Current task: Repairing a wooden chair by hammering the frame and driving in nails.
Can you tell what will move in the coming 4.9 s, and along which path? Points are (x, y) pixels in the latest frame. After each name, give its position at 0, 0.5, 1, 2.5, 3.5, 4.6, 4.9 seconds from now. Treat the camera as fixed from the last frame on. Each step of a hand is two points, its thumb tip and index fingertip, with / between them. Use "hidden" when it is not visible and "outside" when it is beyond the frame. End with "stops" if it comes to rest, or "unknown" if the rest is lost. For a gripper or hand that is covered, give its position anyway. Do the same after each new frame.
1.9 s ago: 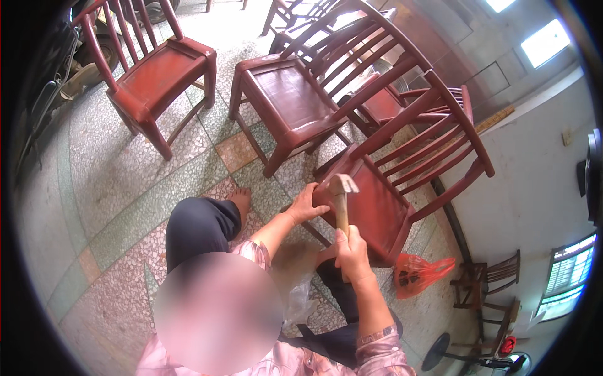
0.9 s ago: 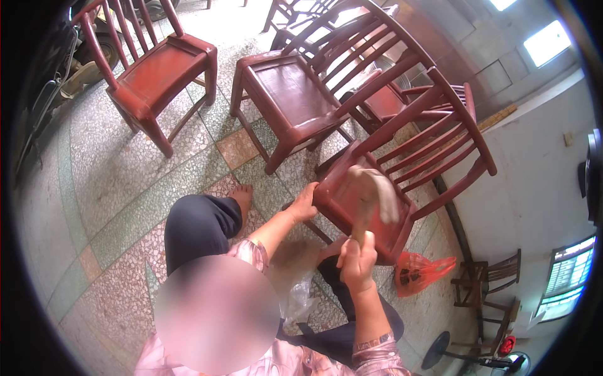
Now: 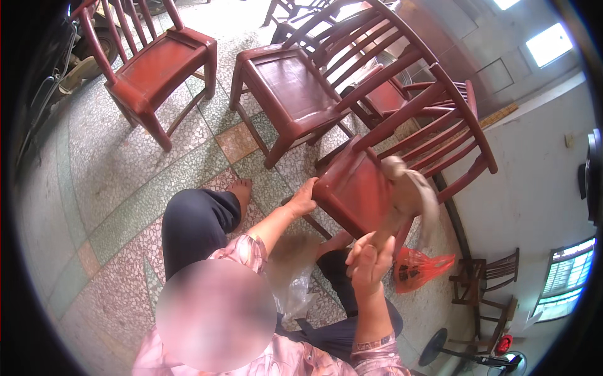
claw hammer with wooden handle: (398, 212) (359, 214) (350, 215) (385, 218) (383, 240) (335, 215) (346, 217)
right hand: (372, 246)/(368, 238) (345, 241)/(342, 244) (351, 229)/(338, 236) (358, 242)/(352, 242) (353, 256)/(348, 250) (327, 235)/(333, 232) (335, 244)/(338, 241)

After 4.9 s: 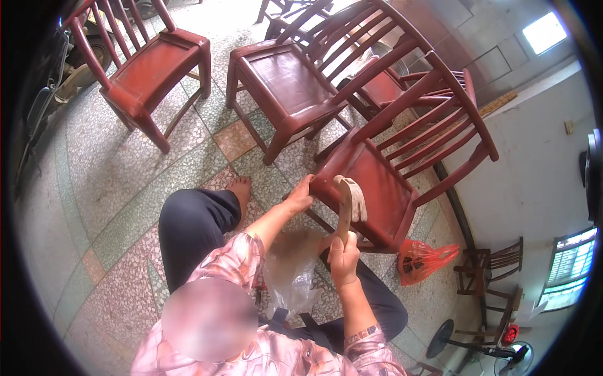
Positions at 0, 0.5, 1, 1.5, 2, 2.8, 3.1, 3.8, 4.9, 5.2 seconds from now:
claw hammer with wooden handle: (346, 211) (338, 206) (417, 242) (355, 207) (341, 204) (349, 210) (383, 217) (391, 226) (419, 266) (426, 272)
left hand: (314, 198)/(311, 174) (315, 197)/(313, 177) (315, 196)/(314, 178) (316, 197)/(314, 178) (307, 195)/(313, 174) (306, 200)/(311, 176) (306, 200)/(311, 176) (308, 199)/(315, 175) (260, 219)/(259, 216) (273, 219)/(272, 219)
right hand: (336, 239)/(339, 236) (328, 232)/(332, 232) (371, 253)/(363, 244) (345, 234)/(345, 237) (335, 226)/(339, 225) (342, 234)/(348, 229) (361, 241)/(359, 238) (364, 243)/(361, 241) (415, 276)/(405, 279) (425, 285)/(414, 285)

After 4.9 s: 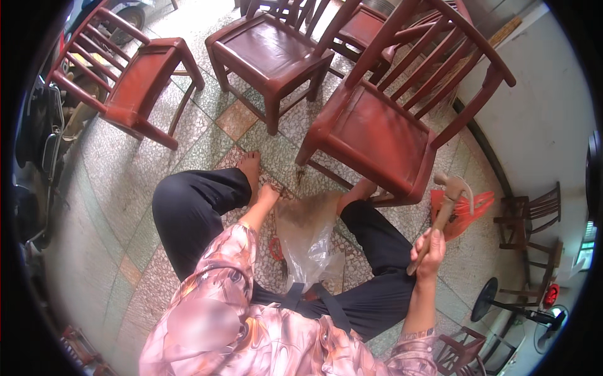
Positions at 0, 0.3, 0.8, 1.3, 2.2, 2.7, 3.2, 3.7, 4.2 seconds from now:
claw hammer with wooden handle: (443, 216) (454, 224) (444, 216) (447, 223) (446, 245) (408, 244) (405, 242) (416, 231) (432, 225)
small metal nail: hidden hidden hidden (321, 190) (408, 188) (407, 186) (406, 186) (414, 192) (414, 193)
left hand: (275, 191)/(274, 188) (289, 188)/(289, 188) (297, 184)/(294, 179) (317, 191)/(321, 188) (407, 195)/(406, 193) (409, 188)/(410, 185) (409, 189)/(411, 187) (412, 192)/(415, 190) (413, 193)/(416, 190)
right hand: (440, 230)/(429, 234) (454, 239)/(441, 240) (439, 237)/(430, 238) (440, 237)/(435, 238) (431, 258)/(426, 259) (394, 254)/(390, 258) (391, 252)/(388, 253) (403, 247)/(401, 247) (418, 244)/(412, 244)

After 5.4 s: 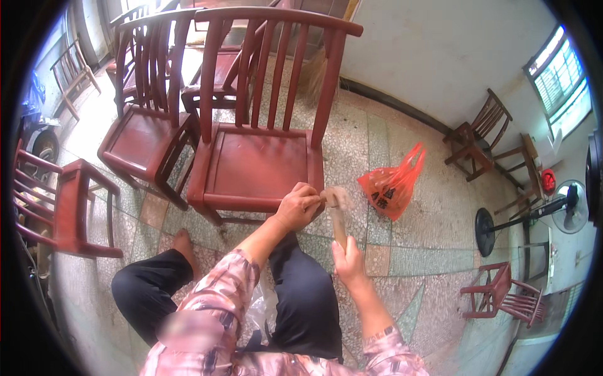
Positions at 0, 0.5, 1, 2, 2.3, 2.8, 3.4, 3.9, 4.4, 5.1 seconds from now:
claw hammer with wooden handle: (338, 222) (342, 219) (350, 216) (373, 216) (365, 217) (378, 224) (348, 219) (344, 224) (354, 210) (337, 215)
left hand: (319, 201)/(320, 198) (317, 203)/(322, 198) (317, 212)/(325, 192) (315, 207)/(332, 195) (309, 209)/(325, 195) (313, 207)/(328, 194) (311, 213)/(328, 190) (271, 211)/(273, 176) (276, 213)/(274, 178) (279, 212)/(276, 175)
right hand: (334, 243)/(342, 242) (338, 240)/(340, 248) (346, 239)/(345, 248) (357, 242)/(353, 247) (354, 248)/(351, 250) (352, 252)/(351, 251) (342, 244)/(347, 247) (343, 247)/(351, 244) (349, 242)/(358, 240) (347, 240)/(356, 236)

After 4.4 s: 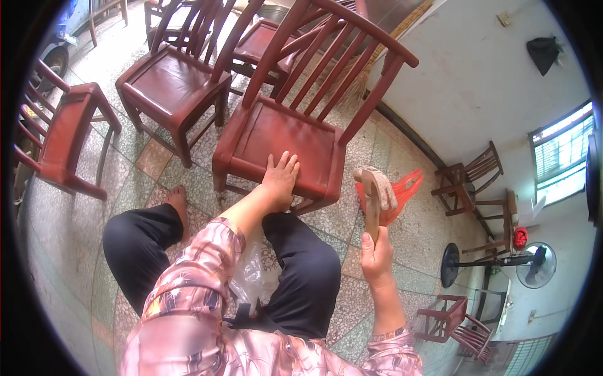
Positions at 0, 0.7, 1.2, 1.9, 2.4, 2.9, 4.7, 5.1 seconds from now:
claw hammer with wooden handle: (373, 209) (350, 211) (359, 220) (387, 224) (340, 217) (345, 215) (351, 224) (382, 234)
right hand: (363, 235)/(368, 235) (354, 234)/(362, 232) (353, 234)/(346, 242) (372, 241)/(364, 240) (345, 235)/(355, 234) (350, 237)/(361, 233) (344, 240)/(342, 246) (357, 253)/(352, 249)

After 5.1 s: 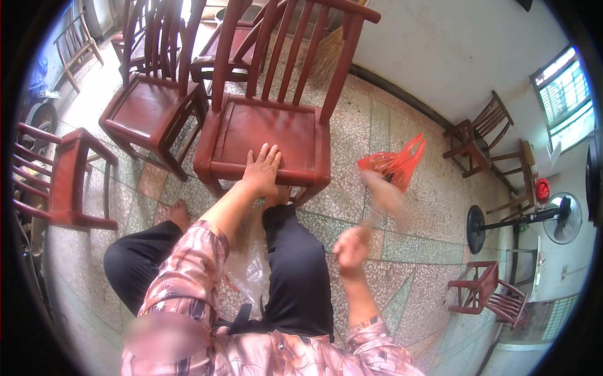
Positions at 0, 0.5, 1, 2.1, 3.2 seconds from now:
claw hammer with wooden handle: (377, 212) (383, 218) (367, 214) (333, 231) (341, 207)
right hand: (351, 238)/(347, 234) (365, 247)/(359, 243) (349, 239)/(347, 237) (340, 247)/(349, 237) (362, 216)/(368, 209)

